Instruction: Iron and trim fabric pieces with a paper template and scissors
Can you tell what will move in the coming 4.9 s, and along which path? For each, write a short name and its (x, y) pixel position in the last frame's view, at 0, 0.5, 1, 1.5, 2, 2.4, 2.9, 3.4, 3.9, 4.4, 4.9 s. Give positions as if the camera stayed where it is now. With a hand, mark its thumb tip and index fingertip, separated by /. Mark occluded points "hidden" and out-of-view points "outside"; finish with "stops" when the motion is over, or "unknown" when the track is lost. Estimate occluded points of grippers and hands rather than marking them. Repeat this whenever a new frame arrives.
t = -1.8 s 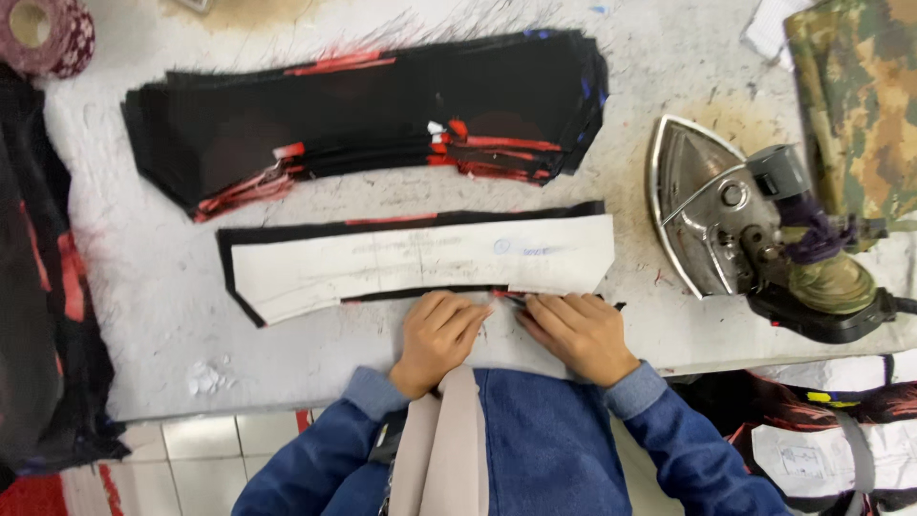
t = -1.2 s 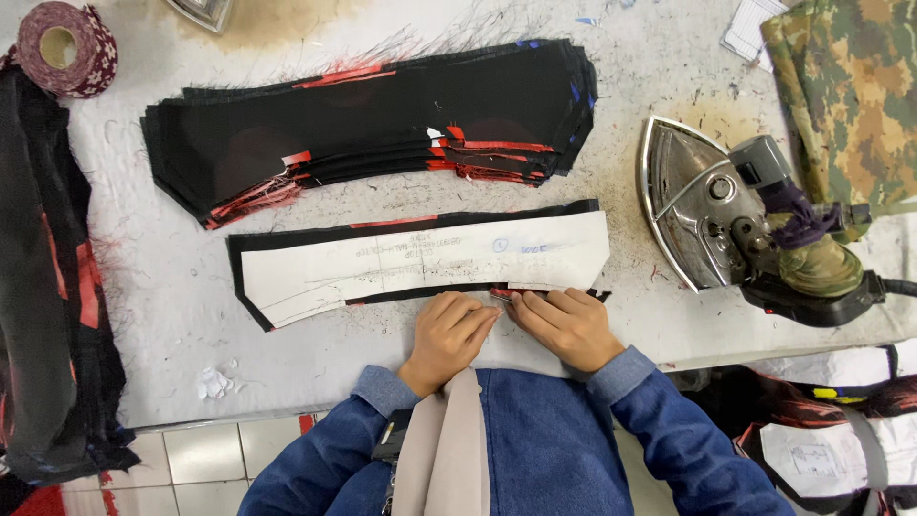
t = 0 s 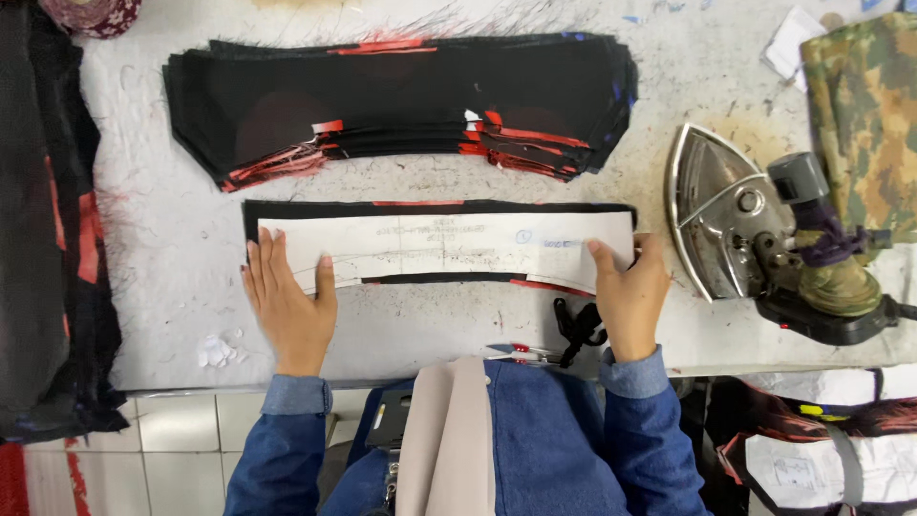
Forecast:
red thread snips with black strap: (521, 353) (521, 353) (521, 353) (521, 353) (521, 353) (521, 353) (512, 353) (531, 343) (523, 327) stops
left hand: (326, 260)/(281, 236) (330, 260)/(275, 235) (326, 262)/(269, 237) (282, 273)/(249, 250) (306, 306)/(298, 279) (312, 300)/(306, 287) (432, 273)/(433, 265) (496, 291)/(493, 298) stops
right hand: (596, 243)/(627, 243) (577, 289)/(575, 269) (576, 293)/(575, 275) (568, 297)/(565, 280) (558, 313)/(554, 280) (582, 335)/(581, 295) (491, 352)/(502, 330) (538, 305)/(500, 314) (528, 286)/(497, 313) (528, 281)/(501, 311) (527, 278)/(502, 311)

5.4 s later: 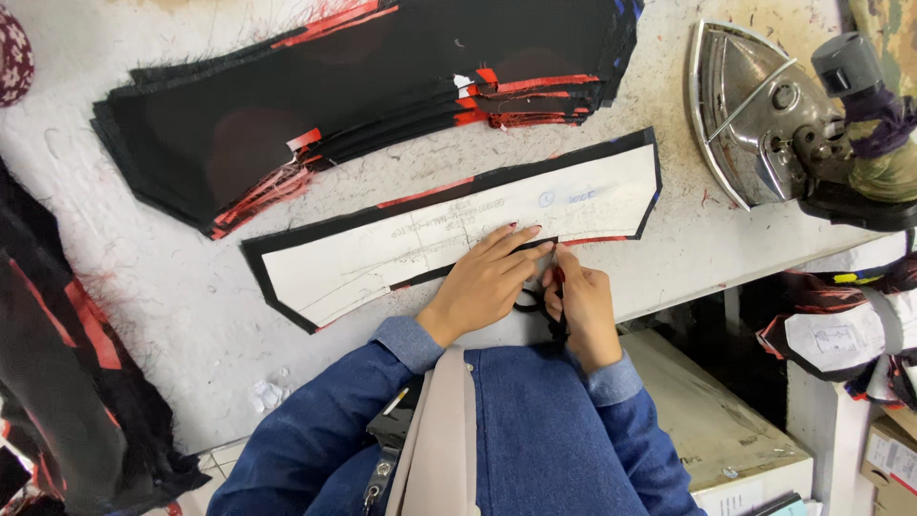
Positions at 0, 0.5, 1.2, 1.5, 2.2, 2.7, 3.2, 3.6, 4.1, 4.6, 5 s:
red thread snips with black strap: (557, 277) (448, 313) (409, 316) (408, 320) (416, 324) (418, 324) (448, 328) (476, 330) stops
metal steam iron: (795, 125) (795, 125) (795, 125) (795, 125) (795, 125) (795, 125) (795, 125) (795, 125) (795, 125) (781, 134) (648, 255)
left hand: (528, 270)/(525, 281) (371, 284)/(362, 284) (361, 274)/(357, 279) (362, 273)/(356, 278) (360, 272)/(354, 277) (363, 274)/(357, 279) (384, 287)/(379, 297) (509, 270)/(510, 238) (532, 250)/(515, 204) (539, 248)/(512, 201) (531, 242)/(509, 203)
right hand: (561, 248)/(541, 287) (439, 294)/(426, 334) (395, 306)/(390, 345) (392, 305)/(388, 342) (392, 301)/(389, 340) (393, 301)/(393, 340) (453, 353)/(461, 318) (555, 257)/(551, 251) (571, 230)/(571, 221) (814, 84)/(816, 114) (631, 336)/(635, 284)

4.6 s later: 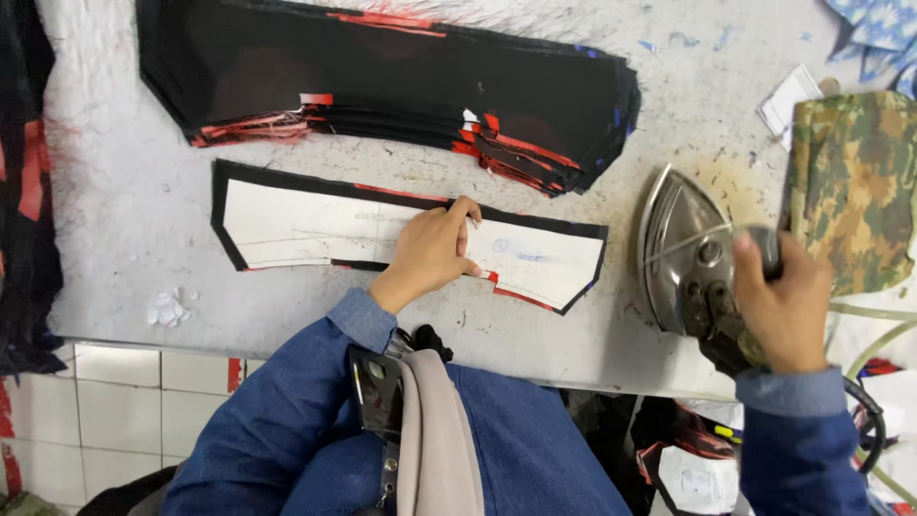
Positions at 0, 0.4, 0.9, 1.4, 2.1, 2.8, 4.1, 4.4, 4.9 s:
metal steam iron: (716, 280) (575, 332) (563, 313) (613, 287) (539, 295) (503, 311) (452, 282) (476, 266) (410, 275)
left hand: (482, 278)/(476, 227) (478, 270)/(473, 227) (442, 283)/(416, 218) (427, 269)/(410, 205) (393, 275)/(373, 215) (390, 250)/(370, 204) (328, 266)/(311, 217) (332, 256)/(305, 200) (273, 247)/(234, 202)
right hand: (740, 239)/(736, 266) (523, 382)/(545, 339) (498, 324)/(539, 313) (582, 289)/(605, 286) (461, 313)/(506, 298) (422, 349)/(469, 331) (365, 308)/(416, 291) (399, 274)/(449, 269) (328, 307)/(373, 289)

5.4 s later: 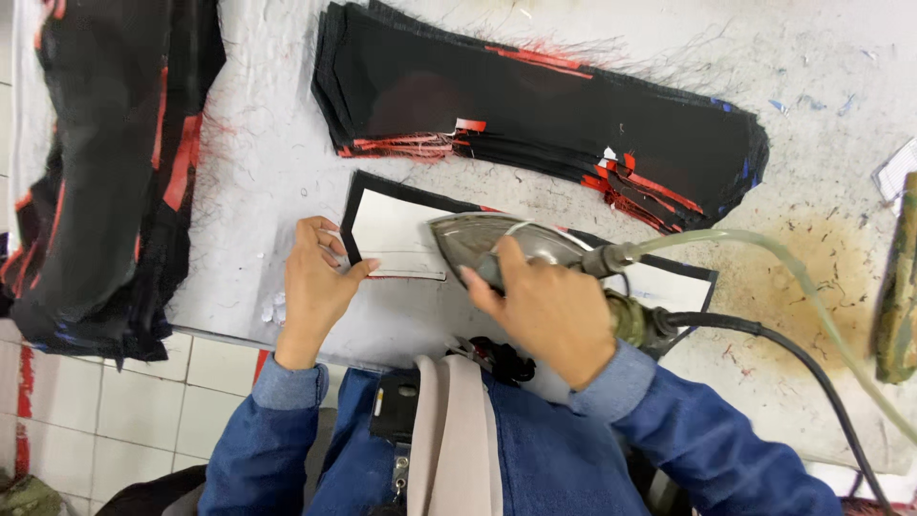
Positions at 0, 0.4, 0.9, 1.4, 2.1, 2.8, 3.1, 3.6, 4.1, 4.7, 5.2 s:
white paper template: (408, 241) (408, 241) (408, 241) (408, 241) (535, 256) (541, 384) (535, 351) stops
black fabric piece with red edges: (530, 221) (530, 221) (530, 221) (530, 221) (530, 221) (525, 250) (527, 254) (559, 230) (556, 97) stops
metal steam iron: (533, 269) (691, 316) (819, 325) stops
left hand: (374, 265)/(333, 230) (380, 260)/(339, 221) (540, 396)/(576, 370) (415, 295)/(420, 262) (369, 265)/(342, 234) (377, 245)/(341, 217) (386, 214)/(362, 223) (351, 159)/(351, 173) (361, 40)/(344, 37) (119, 206)/(111, 196) (121, 211)/(108, 216)
right hand: (465, 280)/(517, 272) (683, 310)/(723, 318) (627, 365)/(624, 341) (628, 411)/(603, 378) (584, 283)/(616, 256) (623, 404)/(601, 363) (669, 324)/(706, 313) (752, 261)/(765, 264) (743, 138)/(761, 145) (793, 276)/(790, 268) (605, 317)/(598, 303)

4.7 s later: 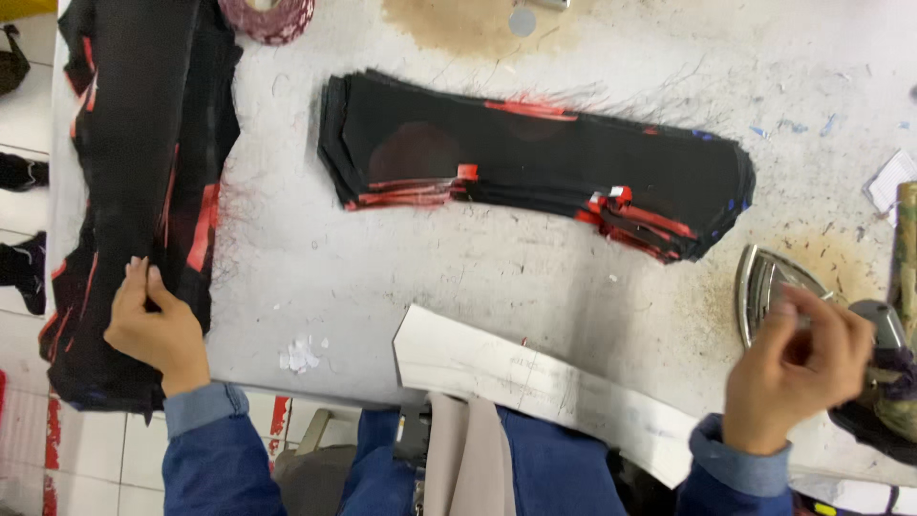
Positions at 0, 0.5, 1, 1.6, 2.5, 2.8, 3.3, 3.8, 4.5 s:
black fabric piece with red circles: (140, 186) (135, 179) (272, 213) (539, 348) (521, 308) (530, 313) (543, 304) (543, 317) (561, 349)
black fabric piece with red circles: hidden hidden (180, 111) (177, 244) stops
small white sticker: hidden hidden hidden (462, 371) (465, 336) (465, 336) (507, 334) (543, 383) (527, 425)
left hand: (149, 270)/(142, 261) (150, 273)/(139, 278) (366, 331)/(384, 321) (416, 296)/(424, 283) (88, 277)/(60, 280) (469, 328)/(454, 252) (498, 342)/(493, 326) (528, 405)/(515, 382) (519, 431)/(511, 416)
right hand: (790, 298)/(785, 291) (608, 347)/(601, 334) (505, 388)/(499, 344) (651, 354)/(669, 350) (636, 335)/(655, 322) (636, 340)/(655, 326) (695, 348)/(760, 330) (555, 406)/(554, 391) (543, 439)/(533, 439)

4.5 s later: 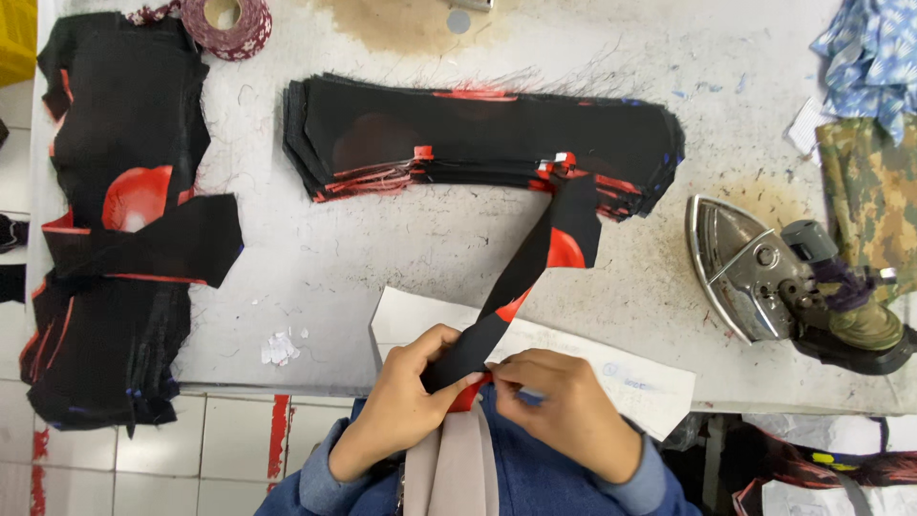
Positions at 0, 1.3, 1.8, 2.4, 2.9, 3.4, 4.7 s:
black fabric piece with red circles: (509, 294) (510, 319) (504, 325) (487, 311) (477, 308) (433, 303) (456, 296)
small white sticker: (487, 370) (505, 405) (510, 386) (507, 381) (653, 321) (407, 369) hidden
left hand: (479, 374)/(471, 361) (499, 414)/(474, 391) (496, 405)/(473, 390) (491, 394)/(466, 368) (440, 364)/(419, 315) (382, 375)/(389, 376) (366, 322)/(348, 326)
right hand: (501, 378)/(491, 377) (512, 413)/(511, 409) (517, 402)/(509, 390) (506, 425)/(507, 387) (659, 319)/(657, 329) (422, 358)/(439, 374) (410, 369)/(398, 333)

